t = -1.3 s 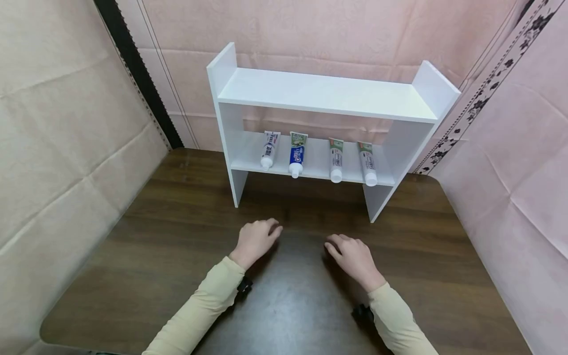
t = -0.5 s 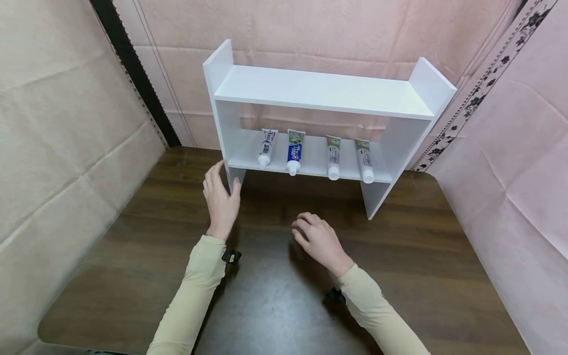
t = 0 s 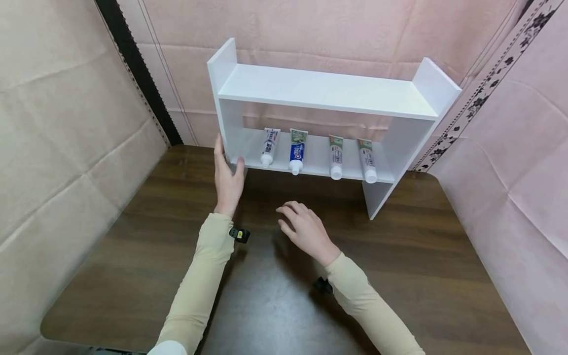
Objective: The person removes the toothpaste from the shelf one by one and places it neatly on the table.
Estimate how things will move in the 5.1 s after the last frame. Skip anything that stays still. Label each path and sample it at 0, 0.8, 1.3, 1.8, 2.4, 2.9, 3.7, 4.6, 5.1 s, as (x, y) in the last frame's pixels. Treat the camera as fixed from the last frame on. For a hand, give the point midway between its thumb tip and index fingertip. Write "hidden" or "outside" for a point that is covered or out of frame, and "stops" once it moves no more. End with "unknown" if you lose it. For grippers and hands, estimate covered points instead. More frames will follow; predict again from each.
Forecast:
white toothpaste tube with blue lettering: (270, 146) (270, 146) (270, 146) (270, 146) (263, 154) (261, 154) (261, 165) (269, 202) (267, 228)
right hand: (276, 217) (269, 205) (256, 169) (255, 163) (258, 167) (257, 166) (256, 178) (269, 210) (266, 231)

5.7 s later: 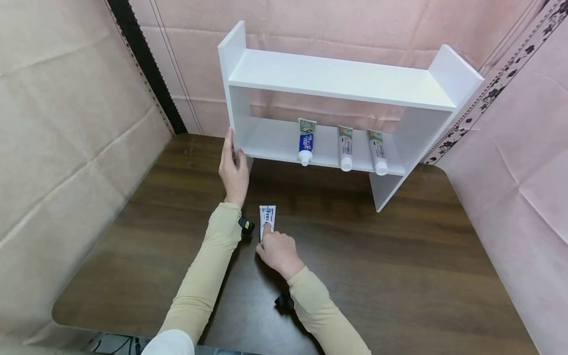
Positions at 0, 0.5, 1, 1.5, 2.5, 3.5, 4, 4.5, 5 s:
blue and green Crest toothpaste tube: (306, 141) (306, 141) (306, 141) (306, 141) (306, 143) (308, 150) (308, 156) (307, 167) (309, 177)
right hand: (261, 240) (258, 245) (271, 210) (295, 169) (298, 150) (302, 160) (301, 167) (300, 179) (304, 190)

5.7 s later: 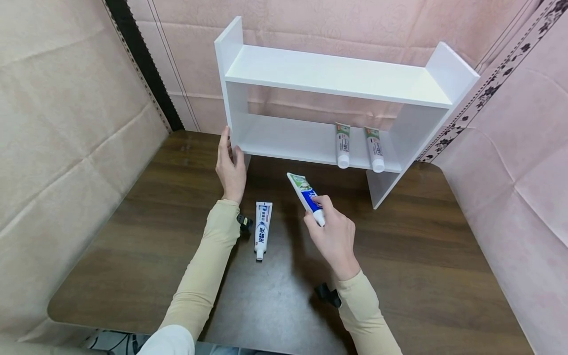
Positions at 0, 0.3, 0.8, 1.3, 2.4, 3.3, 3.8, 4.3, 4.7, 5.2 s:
blue and green Crest toothpaste tube: (307, 198) (305, 210) (303, 224) (302, 230) (301, 233) stops
right hand: (309, 206) (307, 214) (302, 229) (294, 238) (290, 247) (309, 219) (343, 165) (334, 151) (338, 156) (340, 160)

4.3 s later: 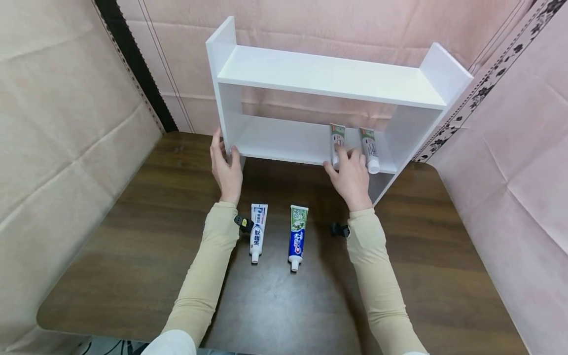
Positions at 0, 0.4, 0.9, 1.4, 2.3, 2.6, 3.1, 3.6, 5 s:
slim white and green toothpaste tube: (337, 147) (338, 151) (340, 154) (342, 160) (343, 172) (343, 176) (343, 185) (346, 189) (337, 235)
right hand: (329, 152) (333, 157) (335, 161) (336, 167) (336, 181) (335, 187) (337, 196) (342, 202) (335, 240)

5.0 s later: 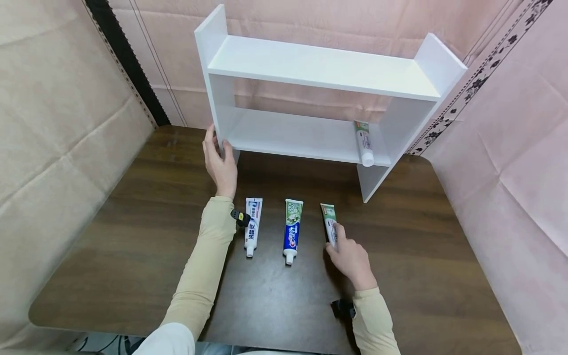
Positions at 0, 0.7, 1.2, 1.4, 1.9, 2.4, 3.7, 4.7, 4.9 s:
slim white and green toothpaste tube: (365, 143) (365, 143) (365, 143) (365, 143) (364, 142) (364, 148) (362, 156) (364, 171) (365, 176)
right hand: (329, 234) (329, 231) (353, 187) (365, 167) (357, 142) (358, 147) (359, 164) (361, 182) (361, 187)

